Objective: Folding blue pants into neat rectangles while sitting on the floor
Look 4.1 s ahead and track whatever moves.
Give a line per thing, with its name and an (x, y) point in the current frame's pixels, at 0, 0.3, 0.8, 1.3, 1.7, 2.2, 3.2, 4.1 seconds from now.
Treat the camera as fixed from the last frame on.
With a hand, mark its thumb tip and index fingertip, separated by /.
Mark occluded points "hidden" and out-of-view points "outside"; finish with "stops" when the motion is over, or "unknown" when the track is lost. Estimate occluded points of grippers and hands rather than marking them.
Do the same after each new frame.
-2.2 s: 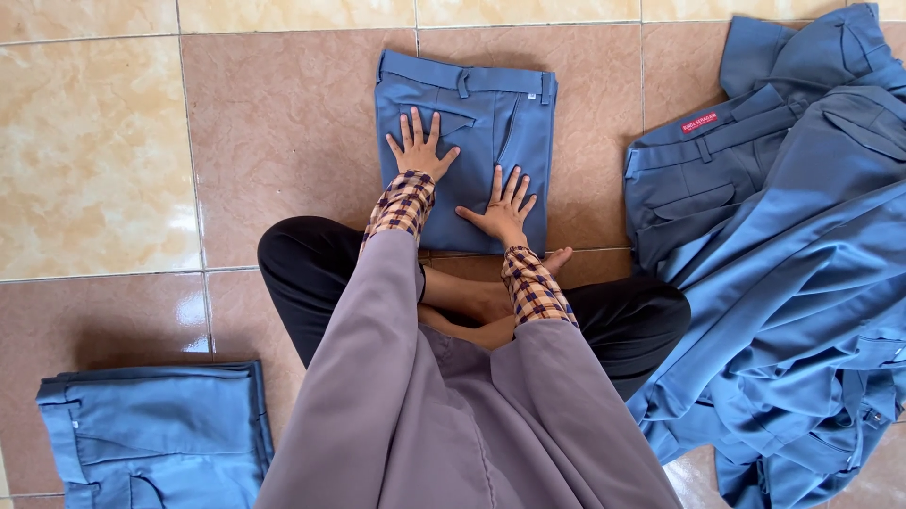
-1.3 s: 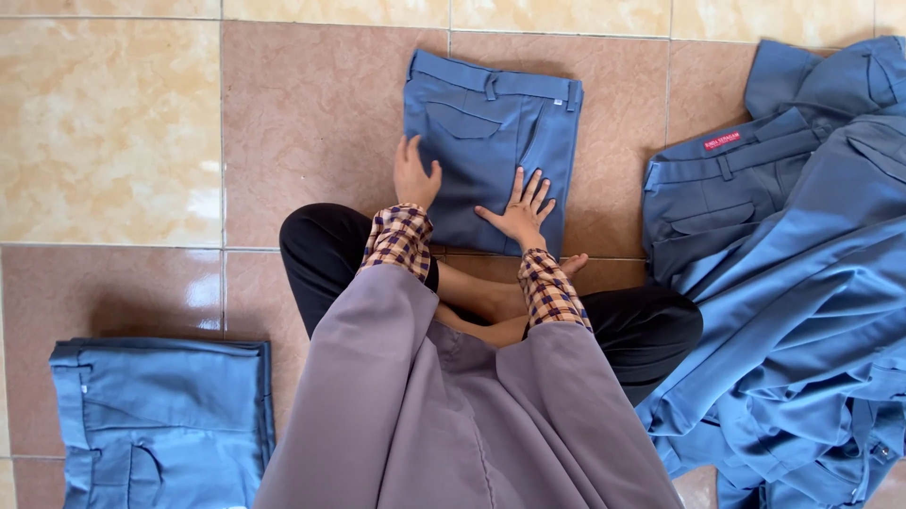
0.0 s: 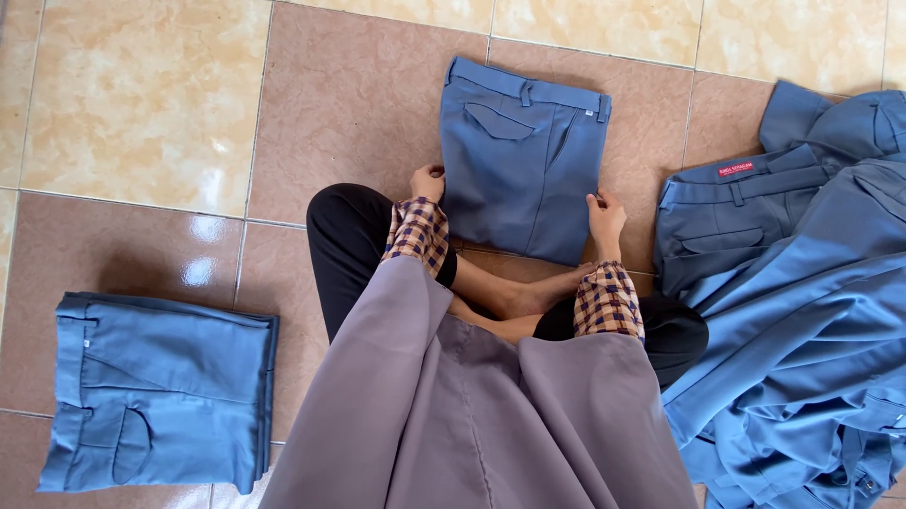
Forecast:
blue pants: (521, 161) (521, 160) (527, 156) (530, 154) (527, 163) (403, 127) (199, 421) (199, 420)
left hand: (450, 172)/(444, 168) (448, 172)/(449, 169) (447, 165)/(443, 166) (473, 161)/(454, 160) (467, 143)/(456, 145) (309, 158)/(324, 166) (230, 478)/(240, 484) (216, 494)/(220, 499)
right hand: (590, 195)/(598, 190) (586, 194)/(590, 191) (602, 194)/(606, 193) (575, 167)/(586, 180) (583, 165)/(592, 171) (477, 117)/(482, 99) (213, 378)/(206, 352) (241, 367)/(233, 355)

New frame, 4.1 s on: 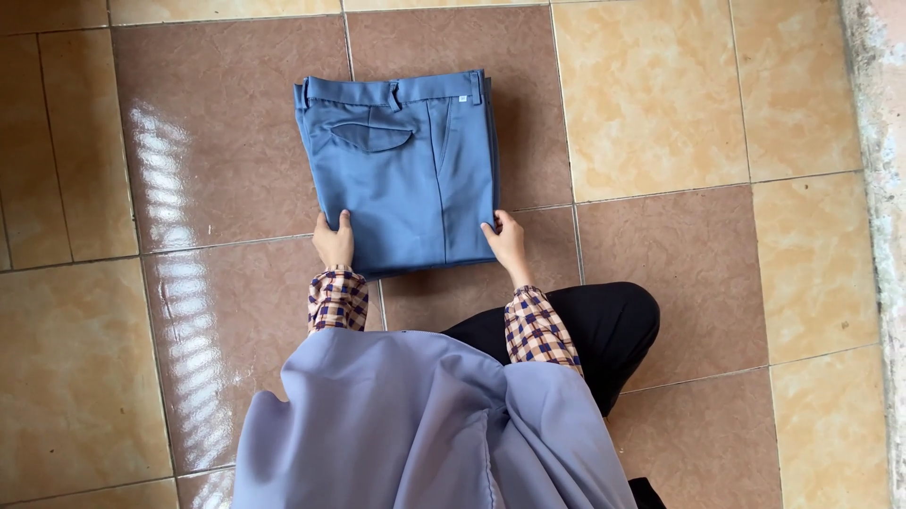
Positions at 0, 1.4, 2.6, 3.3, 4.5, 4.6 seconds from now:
blue pants: (401, 173) (488, 150) stops
left hand: (346, 211)/(335, 211) (425, 202)/(395, 171) (761, 449)/(792, 416) outside outside outside
right hand: (482, 226)/(491, 215) (440, 215)/(463, 179) (751, 447)/(795, 460) outside outside outside

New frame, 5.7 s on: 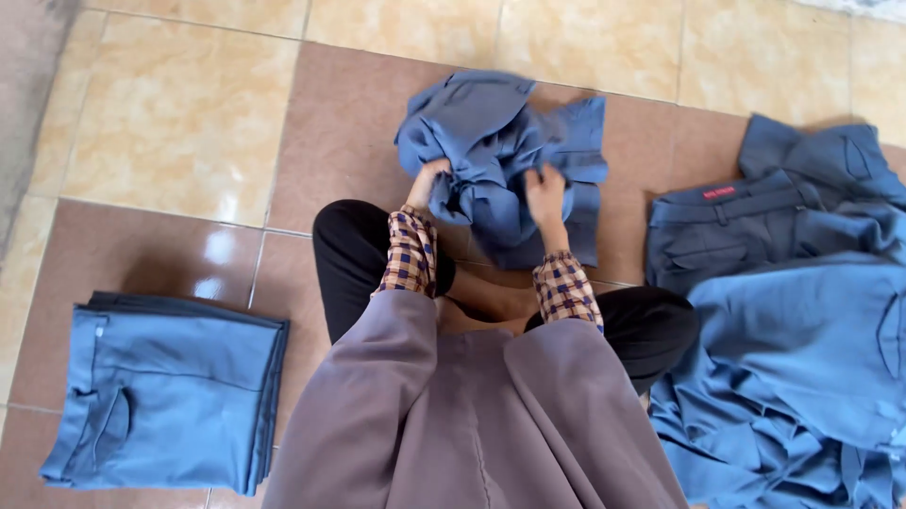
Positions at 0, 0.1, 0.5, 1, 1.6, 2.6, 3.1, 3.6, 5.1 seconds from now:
blue pants: (495, 163) (484, 163) (482, 168) (477, 177) (465, 169) (478, 153) (478, 161) (462, 149) (471, 119)
left hand: (448, 164)/(458, 164) (450, 180)/(439, 187) (443, 177)/(425, 181) (451, 180)/(451, 177) (418, 176)/(428, 181) (386, 103)/(392, 117) (427, 107)/(448, 106) (423, 84)/(412, 123) (297, 11)/outside
right hand: (530, 172)/(532, 180) (496, 206)/(506, 205) (501, 217)/(502, 211) (503, 237)/(501, 239) (499, 127)/(508, 130) (563, 93)/(558, 132) (504, 121)/(480, 136) (465, 143)/(483, 107) (571, 136)/(575, 126)

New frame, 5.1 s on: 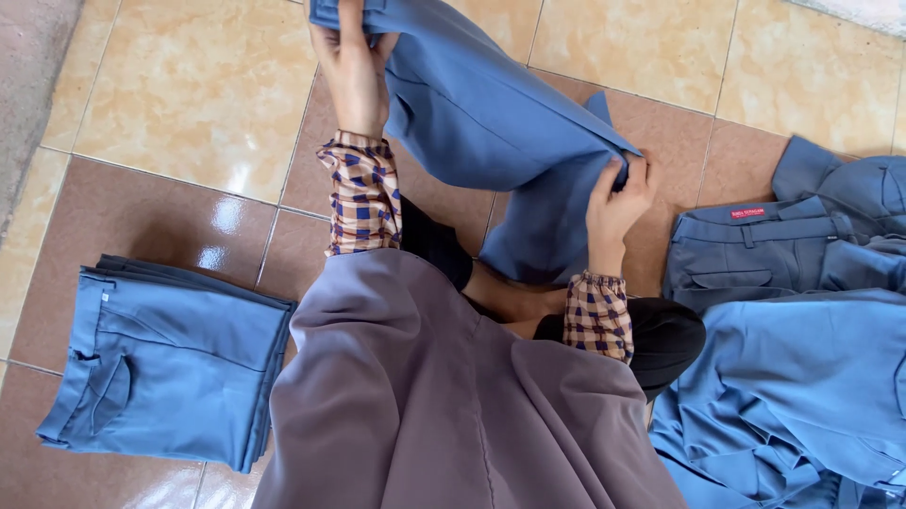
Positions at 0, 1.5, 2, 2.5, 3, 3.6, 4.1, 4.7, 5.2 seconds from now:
blue pants: (517, 134) (541, 138) (534, 139) (502, 120) (469, 142) (488, 160) (461, 139) (436, 129) (448, 126)
left hand: (351, 6)/outside (351, 139)/(334, 122) (495, 215)/(500, 174) (456, 126)/(466, 95) (382, 87)/(378, 85) (458, 194)/(462, 170) (409, 131)/(391, 142) (409, 159)/(402, 141) (408, 154)/(408, 147)
right hand: (616, 161)/(622, 150) (564, 204)/(564, 207) (545, 206)/(548, 205) (550, 207)/(567, 200) (595, 208)/(592, 200) (613, 233)/(614, 233) (595, 239)/(600, 220) (576, 226)/(586, 218) (596, 220)/(616, 216)

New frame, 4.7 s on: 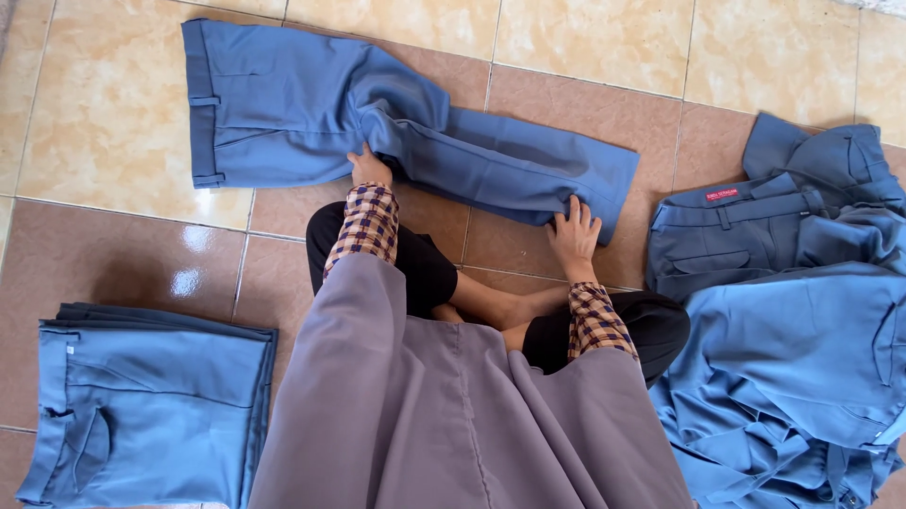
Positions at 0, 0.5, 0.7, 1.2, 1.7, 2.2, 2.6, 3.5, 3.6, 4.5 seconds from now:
blue pants: (399, 127) (411, 123) (413, 124) (413, 110) (417, 126) (418, 131) (410, 128) (403, 139) stops
left hand: (375, 159)/(365, 140) (372, 154)/(372, 146) (369, 156)/(372, 150) (357, 151)/(351, 131) (363, 167)/(357, 162) (413, 169)/(420, 158) (374, 165)/(371, 163) (425, 204)/(422, 194) (424, 202)/(422, 198) (427, 203)/(419, 201)
right hand: (549, 220)/(559, 211) (569, 213)/(588, 208) (583, 228)/(590, 213) (670, 164)/(663, 141) (639, 237)/(634, 227) (615, 243)/(621, 215) (590, 237)/(591, 210) (594, 231)/(603, 215) (591, 229)/(596, 219) (602, 218)/(606, 216)

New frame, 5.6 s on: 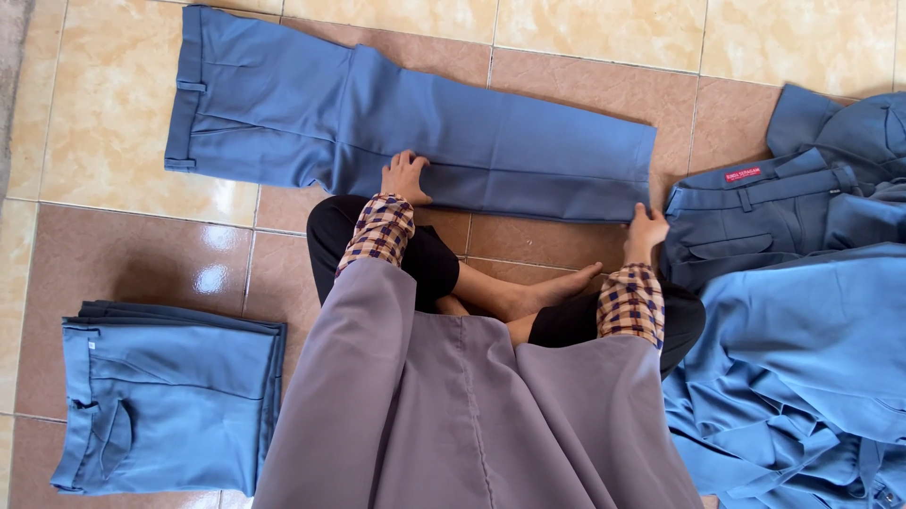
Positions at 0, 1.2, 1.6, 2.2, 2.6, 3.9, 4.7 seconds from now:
blue pants: (408, 133) (400, 136) (389, 136) (375, 135) (357, 133) (534, 158) (508, 163)
left hand: (430, 201)/(423, 168) (515, 185)/(507, 188) (534, 194)/(525, 184) (441, 178)/(434, 170) (358, 167)/(361, 163) (430, 190)/(415, 157) (452, 197)/(453, 172)
right hand: (640, 202)/(643, 205) (558, 208)/(568, 201) (528, 217)/(537, 204) (551, 207)/(554, 201) (529, 202)/(533, 199) (718, 201)/(728, 197) (593, 211)/(602, 206)

